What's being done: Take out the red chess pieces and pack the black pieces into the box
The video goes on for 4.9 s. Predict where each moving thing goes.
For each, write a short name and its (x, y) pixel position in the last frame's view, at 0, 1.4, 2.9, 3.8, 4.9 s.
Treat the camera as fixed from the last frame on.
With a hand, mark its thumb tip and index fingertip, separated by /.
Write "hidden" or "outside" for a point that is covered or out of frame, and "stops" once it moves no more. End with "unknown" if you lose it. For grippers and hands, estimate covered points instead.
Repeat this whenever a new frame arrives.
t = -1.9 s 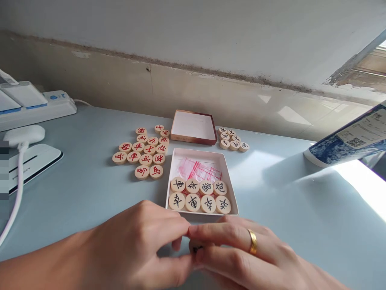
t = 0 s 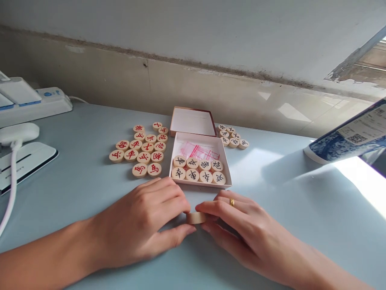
round wooden chess piece with black character: (196, 217) (195, 221) (189, 221) (191, 219) (192, 229)
left hand: (189, 219)/(186, 223) (190, 228)/(190, 220) (191, 231)/(189, 222) (184, 220)/(201, 213) (187, 228)/(209, 222)
right hand: (207, 222)/(201, 223) (211, 226)/(202, 227) (209, 225)/(197, 226) (211, 227)/(194, 227) (208, 232)/(203, 240)

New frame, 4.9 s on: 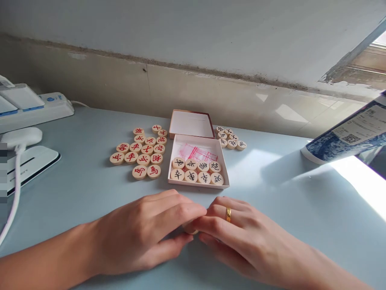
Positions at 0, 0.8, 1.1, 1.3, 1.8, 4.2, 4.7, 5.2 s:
round wooden chess piece with black character: (191, 229) (195, 222) (197, 222) (200, 227) (201, 230) (196, 215) stops
left hand: (186, 228)/(206, 222) (187, 226)/(206, 214) (187, 223)/(203, 223) (187, 225)/(211, 222) (192, 230)/(210, 227) (188, 223)/(204, 205) (192, 229)/(209, 206) (187, 225)/(206, 196)
right hand: (205, 232)/(201, 240) (207, 232)/(196, 232) (207, 227)/(198, 231) (209, 224)/(207, 220) (209, 219)/(206, 223) (213, 218)/(202, 223) unknown

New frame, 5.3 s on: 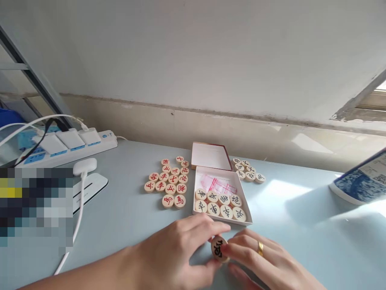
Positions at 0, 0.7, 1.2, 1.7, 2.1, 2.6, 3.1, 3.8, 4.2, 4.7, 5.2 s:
round wooden chess piece with black character: (220, 248) (223, 250) (234, 228) (235, 226) (234, 225) (251, 196) (232, 186) stops
round wooden chess piece with black horse character: (259, 178) (259, 178) (259, 178) (259, 178) (259, 178) (259, 178) (259, 178) (260, 181) (260, 183) (264, 192) (223, 247)
left hand: (213, 259)/(231, 230) (219, 259)/(229, 239) (196, 223)/(211, 222) (187, 213)/(199, 219) (188, 215)/(202, 219) (185, 214)/(200, 221) (185, 214)/(202, 219) (190, 212)/(207, 215) (185, 213)/(205, 215) (187, 210)/(203, 212) (222, 252)/(217, 266)

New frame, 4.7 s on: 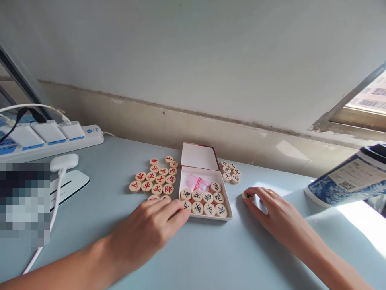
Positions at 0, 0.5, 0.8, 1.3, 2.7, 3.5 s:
round wooden chess piece with black horse character: (248, 197) (203, 248) (202, 242) (205, 246) (199, 245) (202, 243)
left hand: (172, 214)/(188, 216) (203, 257)/(197, 271) (198, 252)/(200, 263) (202, 254)/(203, 251) (194, 258)/(206, 242) (192, 252)/(205, 219)
right hand: (248, 198)/(246, 199) (207, 256)/(203, 248) (206, 259)/(203, 247) (214, 252)/(208, 256) (210, 257)/(204, 260) (209, 255)/(203, 252)

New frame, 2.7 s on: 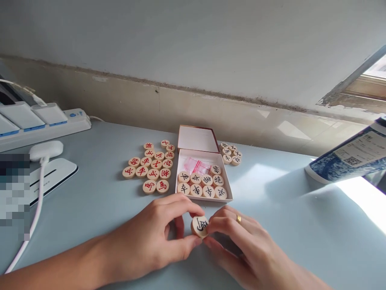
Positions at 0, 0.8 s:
left hand: (195, 237)/(207, 221) (192, 231)/(205, 199)

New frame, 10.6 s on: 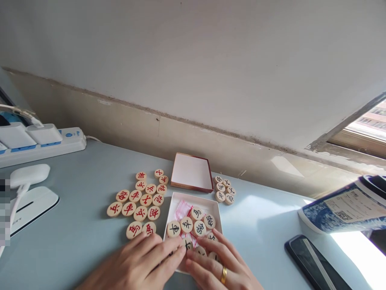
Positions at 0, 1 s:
right hand: (196, 275)/(183, 259) (228, 249)/(213, 245)

